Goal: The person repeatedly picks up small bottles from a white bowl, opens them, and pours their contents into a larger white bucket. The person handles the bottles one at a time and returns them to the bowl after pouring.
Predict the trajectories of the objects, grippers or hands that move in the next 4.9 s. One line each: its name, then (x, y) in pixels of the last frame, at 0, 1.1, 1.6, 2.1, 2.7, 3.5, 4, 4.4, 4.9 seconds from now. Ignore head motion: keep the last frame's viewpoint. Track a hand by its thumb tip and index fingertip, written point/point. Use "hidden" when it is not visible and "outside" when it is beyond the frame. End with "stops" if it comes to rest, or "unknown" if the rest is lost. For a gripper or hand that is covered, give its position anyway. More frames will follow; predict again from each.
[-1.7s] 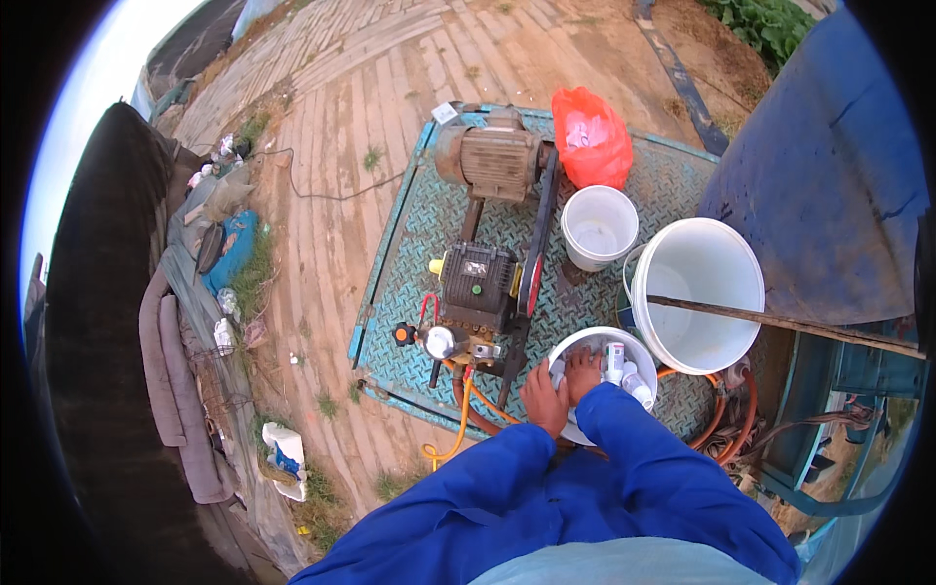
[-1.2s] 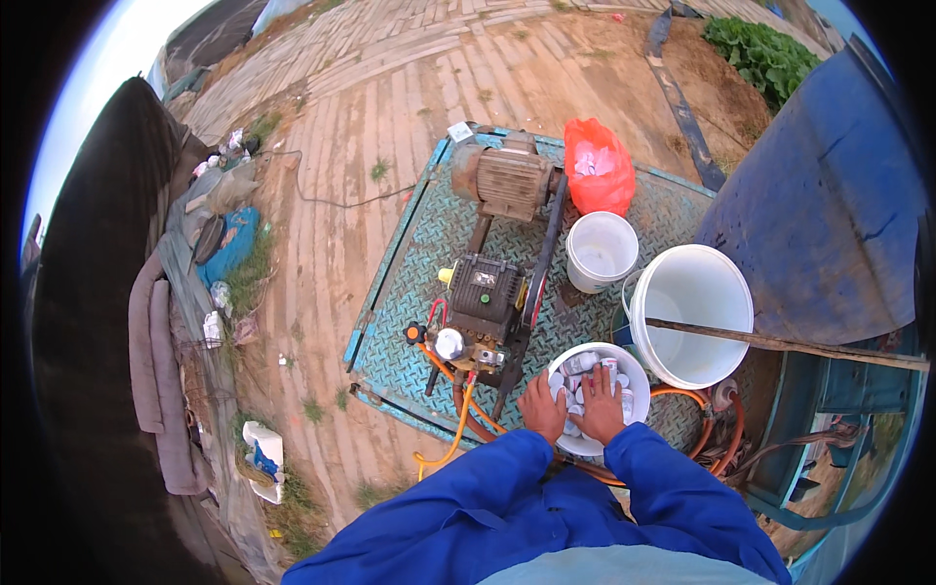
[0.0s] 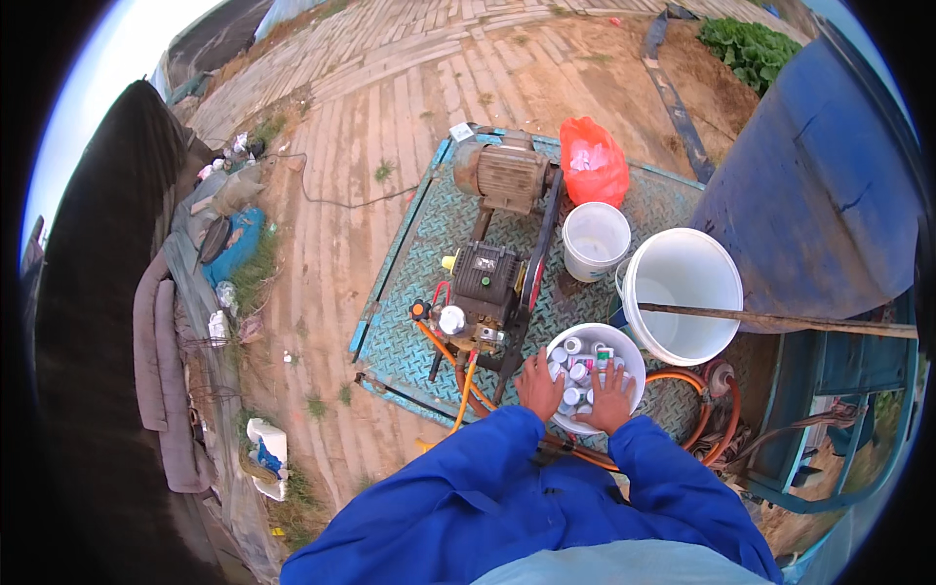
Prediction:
left hand: (561, 377)/(541, 350) (562, 399)/(561, 364) (547, 403)/(539, 365) (547, 404)/(544, 369) (509, 399)/(458, 357) (535, 419)/(517, 381) (541, 436)/(538, 410) stops
right hand: (573, 419)/(598, 368) (583, 419)/(577, 363) (588, 415)/(598, 369) (591, 403)/(600, 386) (593, 397)/(602, 390) stops

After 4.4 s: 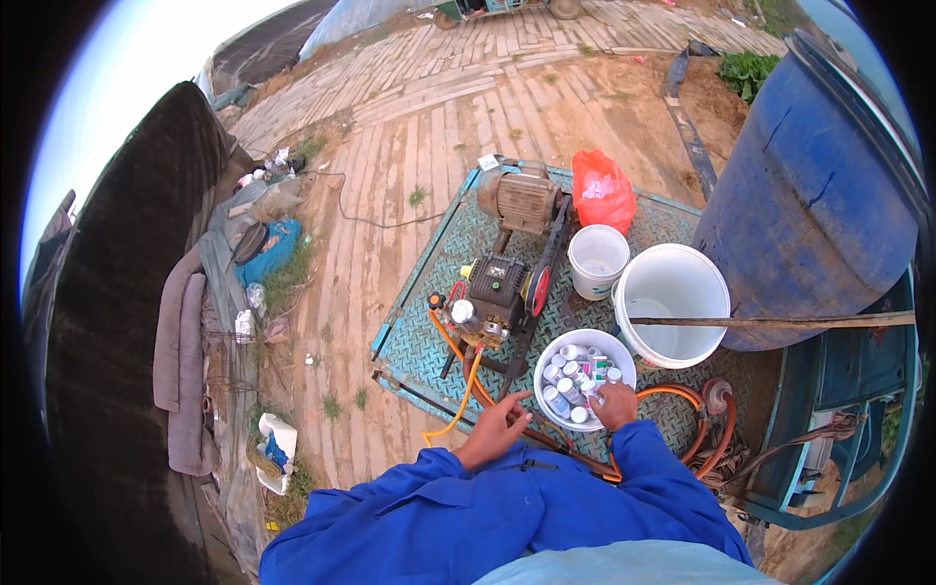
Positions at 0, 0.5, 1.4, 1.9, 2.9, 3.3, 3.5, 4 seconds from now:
left hand: (528, 417)/(528, 394) (529, 418)/(529, 395) (509, 368)/(505, 343) (524, 396)/(524, 376) (523, 409)/(522, 395) (532, 426)/(533, 413) (528, 427)/(529, 415) (552, 429)/(553, 411)
right hand: (590, 400)/(599, 397) (590, 400)/(599, 397) (590, 402)/(599, 399) (589, 401)/(598, 399) (591, 399)/(599, 398) (590, 418)/(588, 376) (592, 422)/(586, 371) (555, 409)/(580, 365)

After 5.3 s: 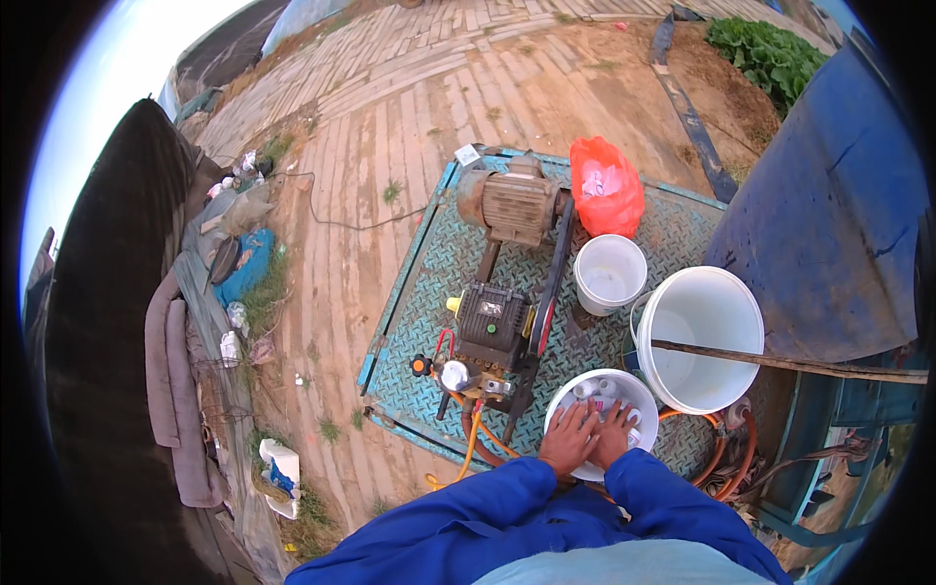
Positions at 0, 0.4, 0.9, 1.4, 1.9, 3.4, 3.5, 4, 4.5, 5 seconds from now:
left hand: (597, 436)/(595, 412) (596, 436)/(595, 411) (594, 434)/(594, 410) (594, 433)/(593, 408) (593, 434)/(593, 407) (592, 434)/(592, 409) (592, 434)/(592, 409) (589, 433)/(592, 407) (567, 403)/(558, 382) (567, 391)/(559, 389)
right hand: (585, 435)/(593, 401) (582, 437)/(593, 401) (590, 435)/(603, 403) (587, 436)/(593, 406) (589, 437)/(594, 407) (587, 433)/(591, 404) (587, 432)/(592, 403) (587, 431)/(599, 398) (576, 455)/(573, 409) (573, 455)/(576, 405)

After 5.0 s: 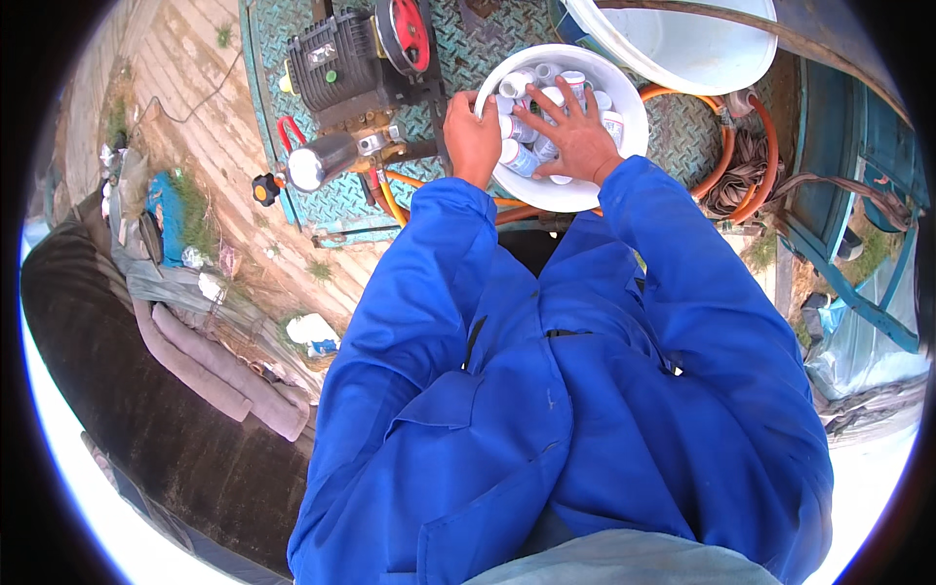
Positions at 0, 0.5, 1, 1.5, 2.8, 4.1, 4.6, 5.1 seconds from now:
white plastic bowl: (562, 129) (580, 154) (570, 135) (563, 130) (562, 129) (563, 122) stops
left hand: (492, 99)/(481, 100) (518, 132)/(503, 127) (506, 107)/(488, 105) (497, 99)/(479, 99) (493, 102)/(479, 102) (512, 130)/(471, 108) (508, 135)/(474, 112) (507, 136)/(474, 112)
right hand: (542, 176)/(515, 112) (552, 184)/(544, 118) (550, 158)/(547, 109) (544, 142)/(540, 118) (510, 158)/(508, 117) (529, 168)/(518, 154) (538, 160)/(534, 155) (526, 156)/(519, 141)

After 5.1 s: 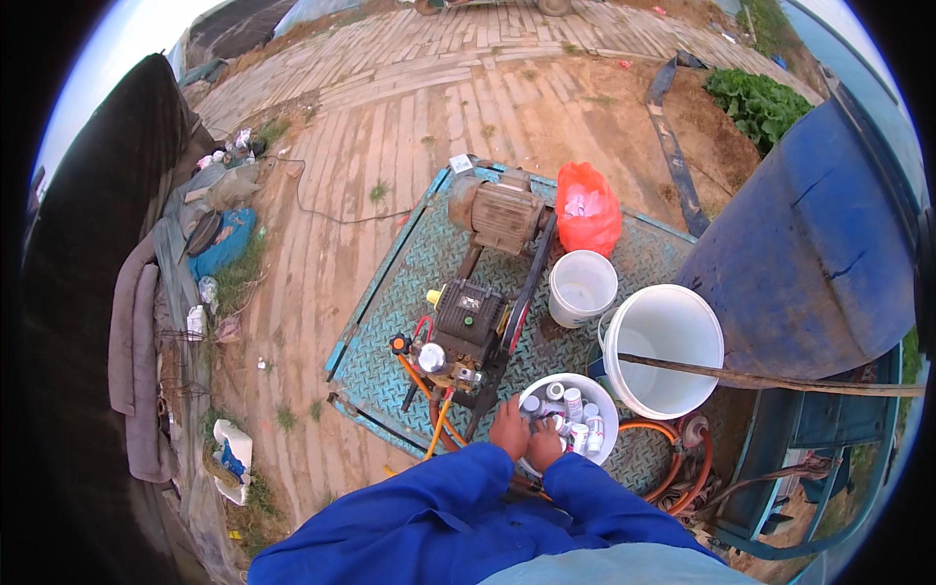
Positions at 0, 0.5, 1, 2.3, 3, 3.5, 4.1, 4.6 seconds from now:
right hand: (527, 440)/(527, 429) (532, 445)/(535, 444) (532, 446)/(534, 437) (544, 435)/(569, 399) (546, 449)/(564, 403) (552, 425)/(574, 406) (565, 411)/(580, 402) (557, 449)/(582, 406)

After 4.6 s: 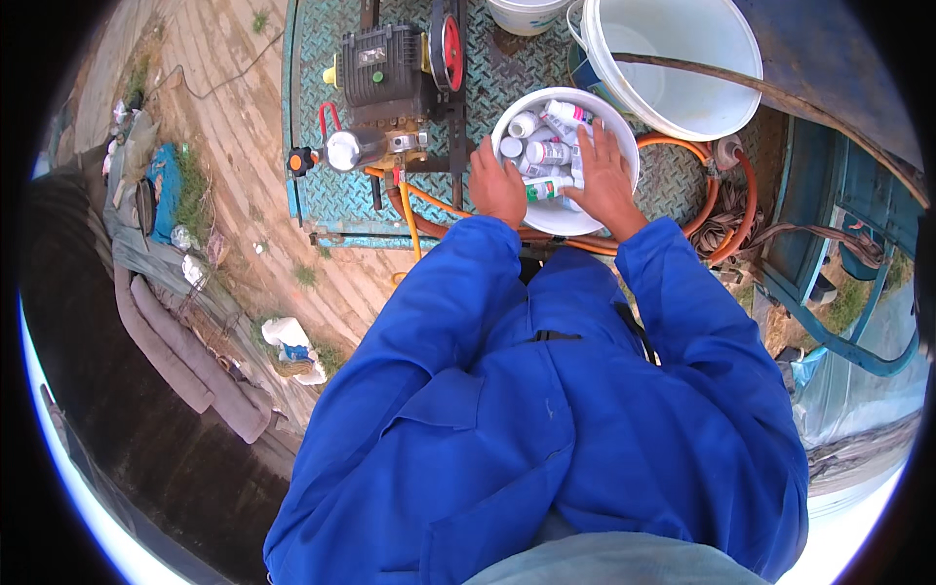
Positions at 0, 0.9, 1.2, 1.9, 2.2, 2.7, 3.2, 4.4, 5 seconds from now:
small white bottle: hidden hidden hidden hidden hidden hidden hidden (554, 156) (598, 169)
left hand: (509, 163)/(486, 136) (510, 163)/(486, 138) (511, 161)/(488, 139) (511, 163)/(488, 139) (509, 161)/(487, 137) (494, 234)/(469, 210) (483, 278)/(468, 264) (496, 260)/(482, 242) (520, 240)/(509, 219)
right hand: (566, 188)/(580, 127) (538, 170)/(558, 118) (539, 196)/(557, 135) (533, 185)/(540, 124) (545, 167)/(558, 139) (530, 166)/(522, 151) (532, 152)/(534, 134) (540, 167)/(544, 141) (596, 170)/(597, 148)

